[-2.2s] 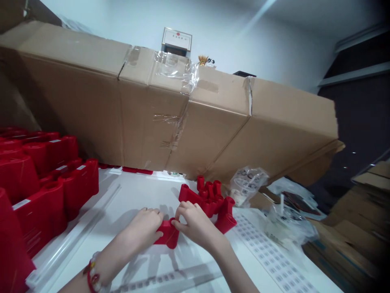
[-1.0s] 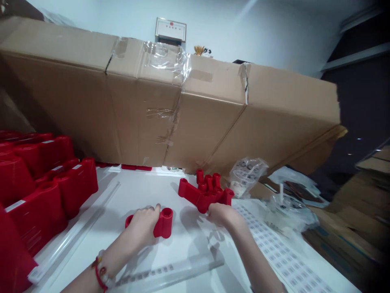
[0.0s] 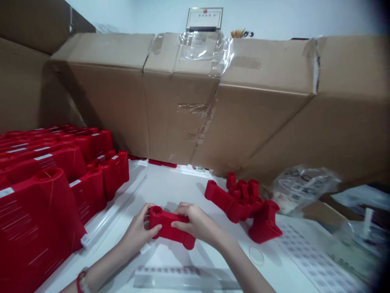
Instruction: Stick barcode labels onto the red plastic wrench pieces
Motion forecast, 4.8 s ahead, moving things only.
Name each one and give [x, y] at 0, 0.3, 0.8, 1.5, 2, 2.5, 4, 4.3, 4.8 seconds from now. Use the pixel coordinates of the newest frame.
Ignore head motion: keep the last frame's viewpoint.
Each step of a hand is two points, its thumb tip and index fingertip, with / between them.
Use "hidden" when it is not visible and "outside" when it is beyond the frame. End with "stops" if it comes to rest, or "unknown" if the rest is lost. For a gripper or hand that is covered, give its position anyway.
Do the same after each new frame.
stack of red plastic wrenches: [172, 230] [174, 234] [174, 233] [170, 234] [170, 235] [172, 238] [177, 244] [177, 244] [172, 244]
stack of red plastic wrenches: [171, 216] [174, 209] [179, 201] stops
stack of red plastic wrenches: hidden hidden hidden hidden [170, 224] [177, 210] stops
red plastic wrench: hidden hidden hidden hidden hidden hidden [165, 220] [174, 204] hidden
left hand: [160, 224]/[159, 211] [160, 224]/[156, 208] [161, 227]/[157, 210] [160, 230]/[158, 214] [160, 232]/[158, 212] [159, 230]/[156, 209] [159, 201]/[159, 199] [165, 197]/[162, 200] [159, 241]/[164, 219]
right hand: [174, 223]/[175, 225] [176, 215]/[179, 218] [177, 203]/[177, 202] [172, 233]/[173, 228] [173, 235]/[177, 235] [176, 213]/[178, 209] [175, 212]/[176, 215] [178, 213]/[177, 214] [169, 241]/[172, 239]

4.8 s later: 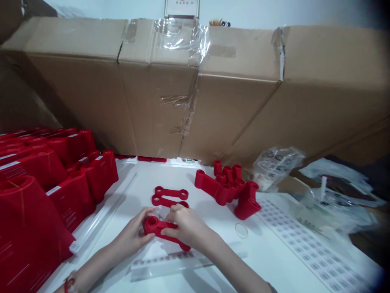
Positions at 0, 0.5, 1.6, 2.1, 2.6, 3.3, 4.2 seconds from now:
stack of red plastic wrenches: hidden hidden hidden [162, 224] [163, 223] [167, 214] [167, 216]
left hand: [153, 233]/[157, 212] [152, 234]/[153, 207] [151, 232]/[150, 207] [152, 232]/[148, 205] [152, 232]/[148, 205] [150, 233]/[145, 205] [149, 229]/[144, 206]
right hand: [163, 230]/[166, 228] [157, 232]/[159, 227] [163, 233]/[166, 233] [164, 234]/[169, 232] [165, 234]/[169, 232] [167, 218]/[166, 214] [168, 219]/[170, 219]

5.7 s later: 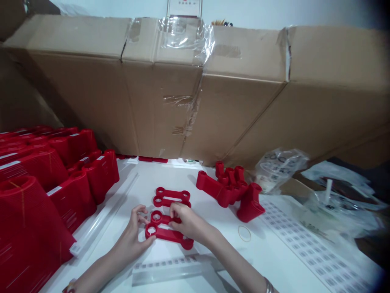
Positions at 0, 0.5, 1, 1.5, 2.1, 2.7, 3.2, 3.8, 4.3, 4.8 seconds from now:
stack of red plastic wrenches: [169, 236] [169, 235] [171, 229] [177, 231] [189, 228] stops
stack of red plastic wrenches: [169, 220] [177, 214] stops
white strip of barcode labels: [186, 267] [186, 267] [186, 267] [186, 267] [197, 266] [199, 226] [216, 218] [223, 218] [229, 219] [203, 160]
left hand: [151, 232]/[145, 208] [151, 232]/[146, 209] [153, 226]/[148, 207] [155, 221]/[150, 208] [163, 268]/[162, 270] [174, 222]/[162, 230] [175, 207]/[166, 209] [182, 209]/[163, 216] [167, 207]/[153, 202] [166, 171]/[155, 189]
right hand: [171, 221]/[172, 219] [177, 204]/[173, 203] [183, 197]/[177, 197] [194, 227]/[194, 228] [200, 274]/[198, 263] [201, 229]/[205, 232] [224, 219]/[230, 226] [228, 219]/[237, 229] [228, 223]/[233, 227] [260, 181]/[249, 185]

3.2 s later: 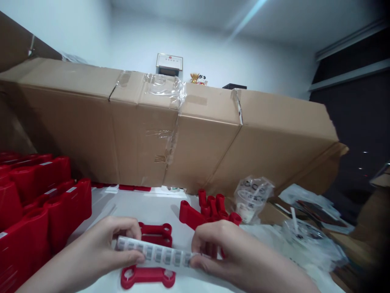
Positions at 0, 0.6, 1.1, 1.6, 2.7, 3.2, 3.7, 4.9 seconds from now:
stack of red plastic wrenches: [148, 275] [148, 275] [148, 275] [148, 275] [155, 273] [150, 282] [140, 251] [161, 205]
white strip of barcode labels: [186, 260] [193, 259] [199, 259] [173, 192] [235, 172] [223, 183] [194, 234] [186, 225]
left hand: [144, 249]/[135, 252] [150, 251]/[130, 263] [135, 250]/[121, 244] [135, 206]/[124, 227] [152, 286]/[159, 271] outside/[161, 286] [155, 231]/[150, 244] [175, 232]/[176, 230]
right hand: [195, 261]/[200, 269] [197, 260]/[207, 272] [196, 266]/[202, 270] [216, 216]/[211, 219] [213, 208]/[214, 219] [212, 219]/[215, 239] [192, 257]/[178, 224] [189, 201]/[202, 237]

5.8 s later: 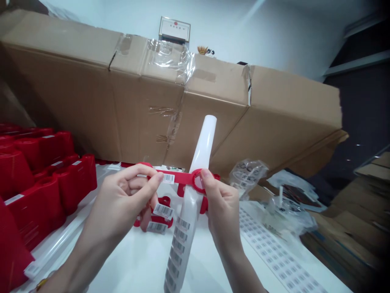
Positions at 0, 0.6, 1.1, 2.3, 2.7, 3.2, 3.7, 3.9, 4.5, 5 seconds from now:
stack of red plastic wrenches: [175, 177] [175, 178] [175, 179] [167, 181] [177, 173] [172, 180] [173, 185] [173, 185] [178, 182] [176, 180]
white strip of barcode labels: [192, 203] [192, 204] [191, 204] [184, 198] [198, 197] [195, 199] [203, 201] [201, 202] [205, 202] [204, 204]
small barcode label: [168, 178] [170, 178] [171, 178] [159, 179] [178, 173] [175, 182] [176, 189] [175, 191] [185, 208] [194, 220]
small barcode label: [163, 212] [165, 214] [165, 214] [141, 150] [156, 155] [157, 156] [156, 162] [148, 159] [147, 156] [120, 145]
small barcode label: [157, 228] [160, 226] [160, 225] hidden hidden hidden hidden hidden hidden [120, 172]
left hand: [165, 170]/[163, 182] [166, 172]/[166, 184] [166, 171]/[166, 184] [167, 173]/[138, 155] [154, 156]/[154, 166] [140, 163]/[145, 165] [142, 160]/[150, 165] [148, 158]/[151, 163] [148, 162]/[147, 176] [125, 156]/[112, 143]
right hand: [202, 168]/[201, 198] [203, 170]/[196, 198] [203, 170]/[195, 198] [193, 177]/[198, 210] [212, 167]/[201, 191] [198, 171]/[190, 177] [203, 177]/[203, 193] [202, 177]/[203, 194] [205, 175]/[206, 190] [205, 176]/[203, 194]

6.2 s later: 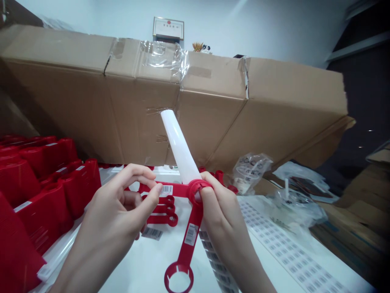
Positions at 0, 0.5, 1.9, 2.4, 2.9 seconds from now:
small barcode label: [191, 234] [189, 231] [208, 222] [210, 226] [204, 239]
small barcode label: [165, 190] [168, 187] [179, 188] [178, 208] [170, 224]
small barcode label: [152, 234] [157, 219] hidden [117, 153] [156, 190]
right hand: [200, 181]/[198, 201] [199, 180]/[196, 199] [203, 170]/[200, 184] [204, 173]/[202, 191] [194, 179]/[191, 200]

